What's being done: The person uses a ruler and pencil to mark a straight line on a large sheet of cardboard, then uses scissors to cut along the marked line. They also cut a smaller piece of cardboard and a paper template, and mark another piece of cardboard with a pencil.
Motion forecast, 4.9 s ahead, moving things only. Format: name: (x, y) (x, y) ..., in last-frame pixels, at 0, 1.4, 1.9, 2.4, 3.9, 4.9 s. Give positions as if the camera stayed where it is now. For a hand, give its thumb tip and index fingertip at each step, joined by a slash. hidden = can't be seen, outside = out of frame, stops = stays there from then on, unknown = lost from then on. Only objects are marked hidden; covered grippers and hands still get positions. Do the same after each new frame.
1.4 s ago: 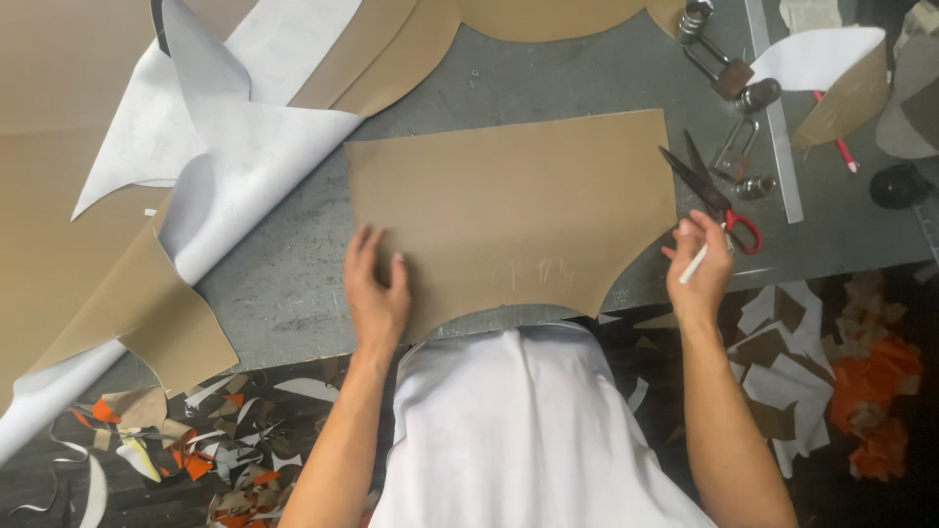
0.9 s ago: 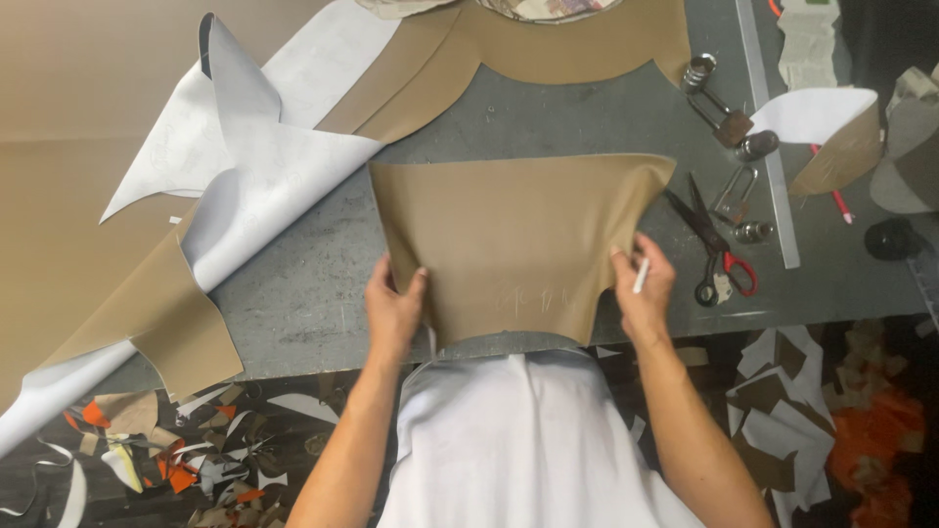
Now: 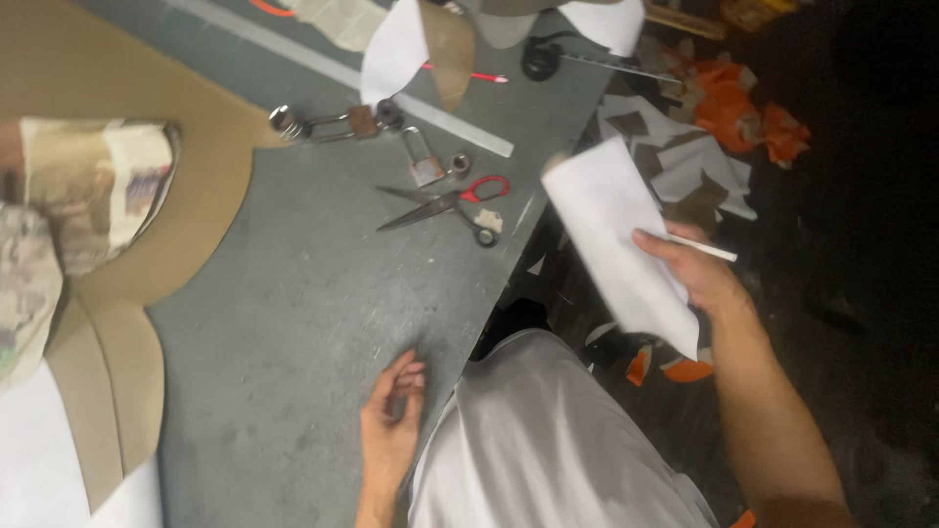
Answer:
white marking pencil: (704, 248) hidden hidden (671, 266) (530, 334) (385, 285)
large tan sheet with white backing: (117, 220) outside outside outside outside outside
left hand: (419, 383)/(413, 354) (262, 451)/(200, 459) outside (323, 486)/(271, 470) (354, 513)/(313, 507) (362, 505)/(322, 499)
right hand: (637, 240)/(627, 236) (620, 216)/(601, 235) (584, 167)/(588, 163) (633, 205)/(619, 191) (507, 326)/(485, 307) (409, 265)/(335, 271)

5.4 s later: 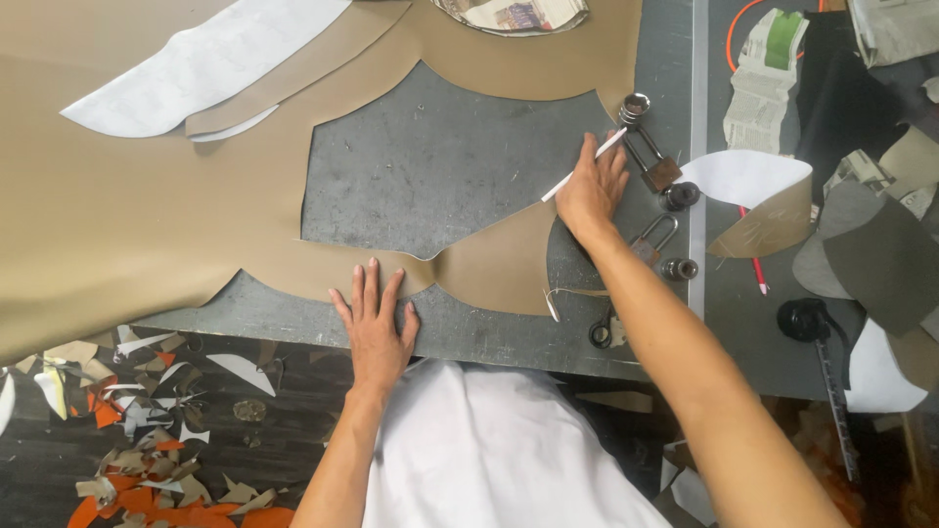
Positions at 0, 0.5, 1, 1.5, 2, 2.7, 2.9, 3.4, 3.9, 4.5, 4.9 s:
white marking pencil: (584, 164) (556, 149) stops
red and black handled scissors: (606, 320) (606, 320) (604, 235) (583, 239) (575, 250) (574, 264) (578, 265) (348, 312) (184, 361) (101, 344) (123, 323)
left hand: (410, 307)/(399, 272) (405, 306)/(393, 271) (397, 302)/(383, 267) (340, 293)/(334, 267) (215, 282)/(206, 256) (231, 287)/(217, 260) (232, 283)/(216, 256) (231, 289)/(215, 258) (167, 371)/(182, 356) (158, 346)/(194, 338) (167, 346)/(198, 344)
right hand: (572, 183)/(590, 136) (574, 184)/(601, 133) (607, 306)/(621, 275) (611, 319)/(632, 279) (601, 323)/(627, 285) (598, 333)/(623, 296) (601, 330)/(631, 291) (487, 382)/(482, 341) (348, 430)/(357, 402) (238, 403)/(268, 384) (236, 381)/(264, 375)

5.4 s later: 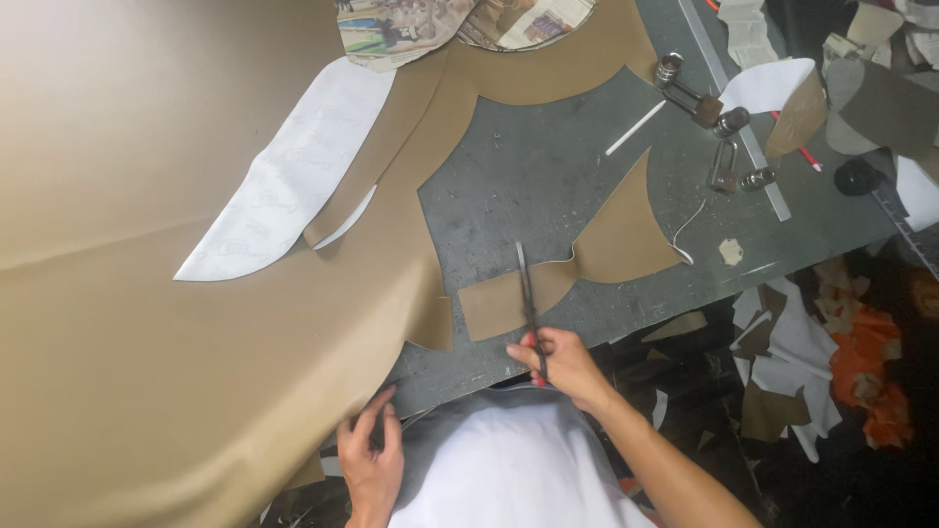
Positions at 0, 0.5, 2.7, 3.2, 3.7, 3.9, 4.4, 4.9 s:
red and black handled scissors: (530, 315) (605, 388) hidden hidden hidden hidden (687, 268) (687, 268)
large tan sheet with white backing: (213, 286) (201, 287) (225, 156) (239, 174) (253, 193) (250, 269) (272, 362) (272, 362)
tan offcut strip with pointed end: (590, 257) (641, 293) hidden hidden hidden hidden hidden hidden
left hand: (390, 413)/(389, 392) (357, 420)/(303, 407) (290, 364)/(245, 385) unknown
right hand: (513, 352)/(523, 353) (613, 356)/(591, 375) outside unknown

